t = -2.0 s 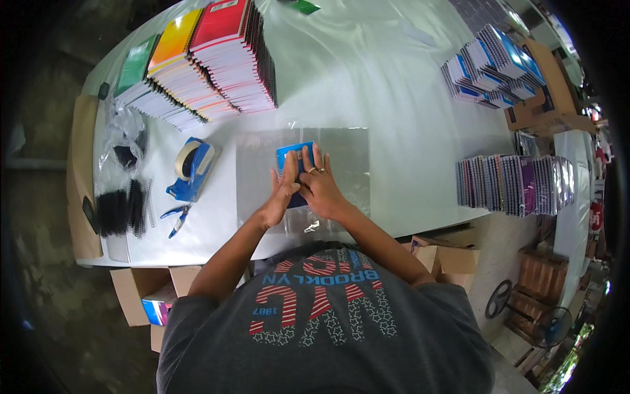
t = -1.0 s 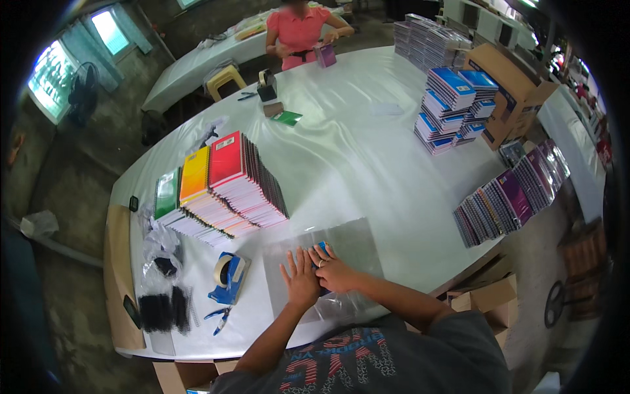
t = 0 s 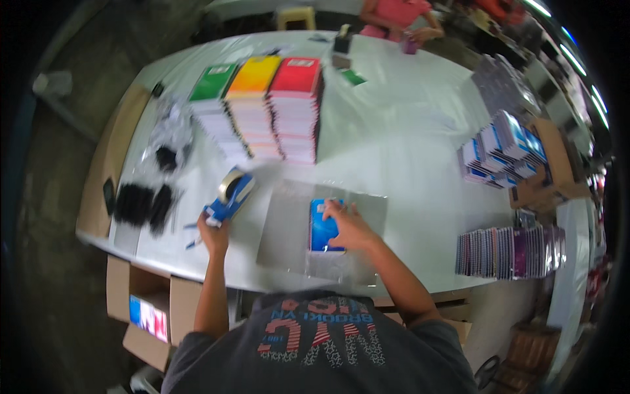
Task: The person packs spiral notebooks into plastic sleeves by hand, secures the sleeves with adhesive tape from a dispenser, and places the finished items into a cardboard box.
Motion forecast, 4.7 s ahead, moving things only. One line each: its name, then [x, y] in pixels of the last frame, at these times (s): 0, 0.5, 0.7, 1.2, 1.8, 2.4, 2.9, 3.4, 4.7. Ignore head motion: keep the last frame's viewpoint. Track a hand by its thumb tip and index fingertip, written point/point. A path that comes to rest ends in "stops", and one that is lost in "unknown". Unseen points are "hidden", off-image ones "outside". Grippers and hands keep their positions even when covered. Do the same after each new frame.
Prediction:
bundle of spiral notebooks with blue cover: [327, 225] [327, 227] [325, 227] [327, 228] [325, 230] [329, 228] [331, 224] [334, 216] [334, 213]
clear plastic sleeve: [327, 232] [327, 233] [325, 232] [327, 233] [325, 236] [328, 235] [330, 230] [333, 226] [331, 219]
blue tape dispenser: [229, 196] [242, 194] [242, 204] stops
left hand: [226, 219]/[207, 210] [237, 202]/[242, 209] [231, 228]/[241, 227] [218, 226]/[220, 227] [337, 212]/[331, 216] [337, 218]/[320, 223] [311, 206]/[303, 210] [321, 216]/[316, 196] [312, 228]/[321, 215]
right hand: [330, 242]/[325, 217] [335, 240]/[331, 200] [335, 241]/[330, 203] [337, 240]/[330, 211] [332, 239]/[326, 208] [331, 241]/[334, 187] [330, 230]/[355, 191] [340, 210]/[353, 193] [337, 221]/[345, 201]

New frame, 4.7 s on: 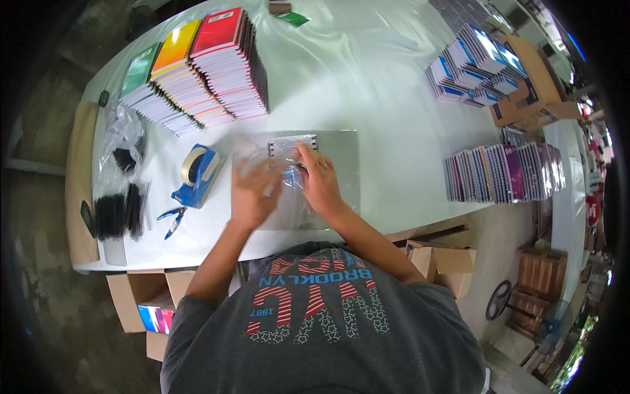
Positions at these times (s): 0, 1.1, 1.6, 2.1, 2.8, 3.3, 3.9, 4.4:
bundle of spiral notebooks with blue cover: [292, 160] [293, 159] [292, 160] [290, 161] [288, 158] [277, 156] [287, 159] [292, 162]
clear plastic sleeve: [291, 167] [293, 166] [293, 164] [294, 168] [287, 158] [277, 156] [284, 158] [289, 157]
left hand: [276, 181]/[280, 166] [191, 219]/[193, 221] [293, 162]/[298, 181] [311, 191]/[302, 196] [249, 141]/[254, 121] [255, 159]/[242, 137] [264, 164]/[257, 150] [302, 181]/[288, 153]
right hand: [300, 168]/[301, 144] [300, 165]/[297, 147] [300, 168]/[307, 144] [292, 161]/[280, 125] [303, 157]/[310, 114] [264, 172]/[283, 130] [281, 154]/[291, 138] [295, 150]/[307, 129]

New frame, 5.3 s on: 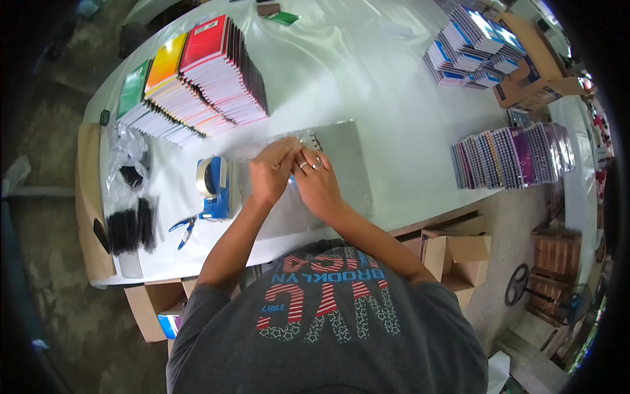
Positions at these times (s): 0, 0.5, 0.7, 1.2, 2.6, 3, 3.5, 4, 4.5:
bundle of spiral notebooks with blue cover: [298, 156] [294, 155] [296, 154] [296, 157] [293, 155] [535, 136] [531, 152] stops
clear plastic sleeve: [298, 154] [294, 155] [295, 158] [295, 159] [292, 157] [535, 136] [531, 152] stops
left hand: [293, 149]/[293, 141] [295, 173]/[302, 166] [232, 182]/[223, 173] [199, 215]/[210, 212] [241, 174]/[231, 167] [228, 169]/[214, 162] [231, 177]/[222, 170] [219, 177]/[209, 172] [275, 189]/[252, 177]
right hand: [295, 172]/[291, 158] [305, 162]/[301, 143] [304, 164]/[301, 149] [304, 161]/[300, 152] [298, 158]/[284, 132] [524, 167]/[553, 158] [519, 172]/[535, 172] [479, 151]/[493, 143] [340, 182]/[345, 157]

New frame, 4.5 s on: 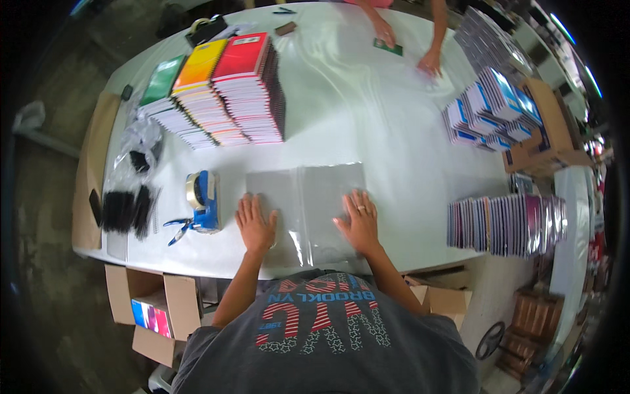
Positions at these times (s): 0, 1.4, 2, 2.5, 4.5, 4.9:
left hand: [274, 213]/[255, 196] [177, 340]/[174, 337] [172, 342]/[172, 339] [171, 336]/[170, 350] [178, 328]/[183, 321] [173, 325]/[182, 321]
right hand: [337, 220]/[347, 197] [183, 301]/[174, 284] [159, 305]/[162, 288] [187, 284]/[202, 285] [188, 298]/[205, 306] [179, 291]/[196, 299]

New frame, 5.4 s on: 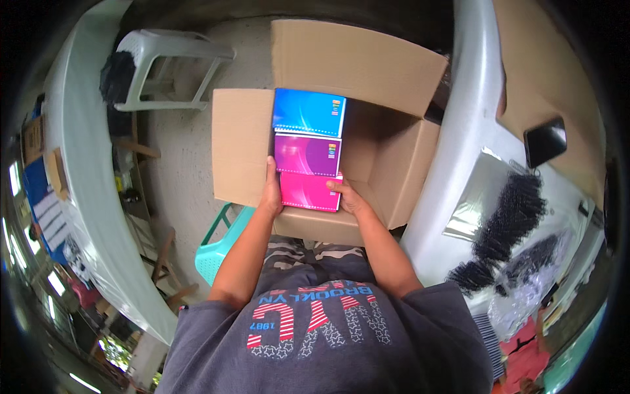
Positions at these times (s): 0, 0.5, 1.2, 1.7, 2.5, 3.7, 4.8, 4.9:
stack of pink unbound notebooks: [310, 191] [317, 193] [315, 194] [284, 195] [315, 189] [342, 275] [432, 386] [444, 377]
stack of purple unbound notebooks: [307, 156] [304, 155] [299, 151] [304, 143] [310, 147] stops
left hand: [269, 158]/[288, 157] [289, 160]/[284, 158] [325, 168]/[294, 143] [349, 192]/[339, 163] [315, 176]/[318, 166] [345, 254]/[315, 194] [440, 376]/[442, 365] [450, 367]/[452, 357]
right hand: [327, 183]/[329, 164] [352, 169]/[334, 169] [343, 146]/[334, 142] [334, 148]/[327, 148] [355, 141]/[331, 146] [383, 223]/[380, 205] [439, 371]/[443, 357] [451, 361]/[453, 349]

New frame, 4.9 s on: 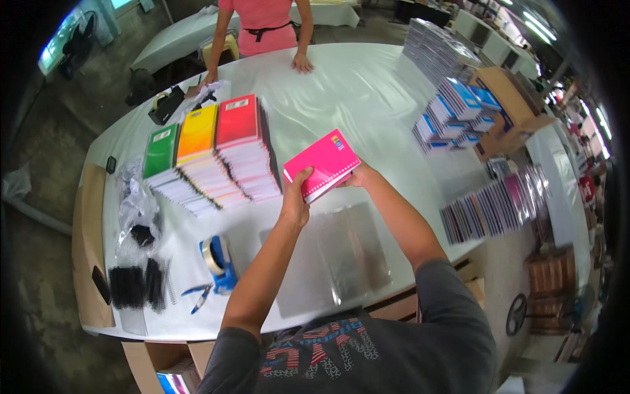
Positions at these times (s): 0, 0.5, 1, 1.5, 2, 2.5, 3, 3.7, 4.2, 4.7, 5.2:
stack of pink unbound notebooks: [322, 165] [301, 107] [304, 102] hidden hidden hidden hidden hidden hidden hidden hidden
left hand: [308, 168]/[311, 166] [294, 100]/[280, 121] [308, 110]/[296, 123] [204, 385]/[211, 376] outside [220, 391]/outside unknown
right hand: [333, 146]/[321, 157] [318, 101]/[311, 113] [327, 104]/[331, 105] [258, 305]/[243, 297] [192, 365]/[194, 350] [232, 366]/[236, 356] [231, 376]/[235, 366] [229, 367]/[227, 347] [226, 367]/[224, 348] [227, 365]/[231, 350] [224, 366]/[220, 349]

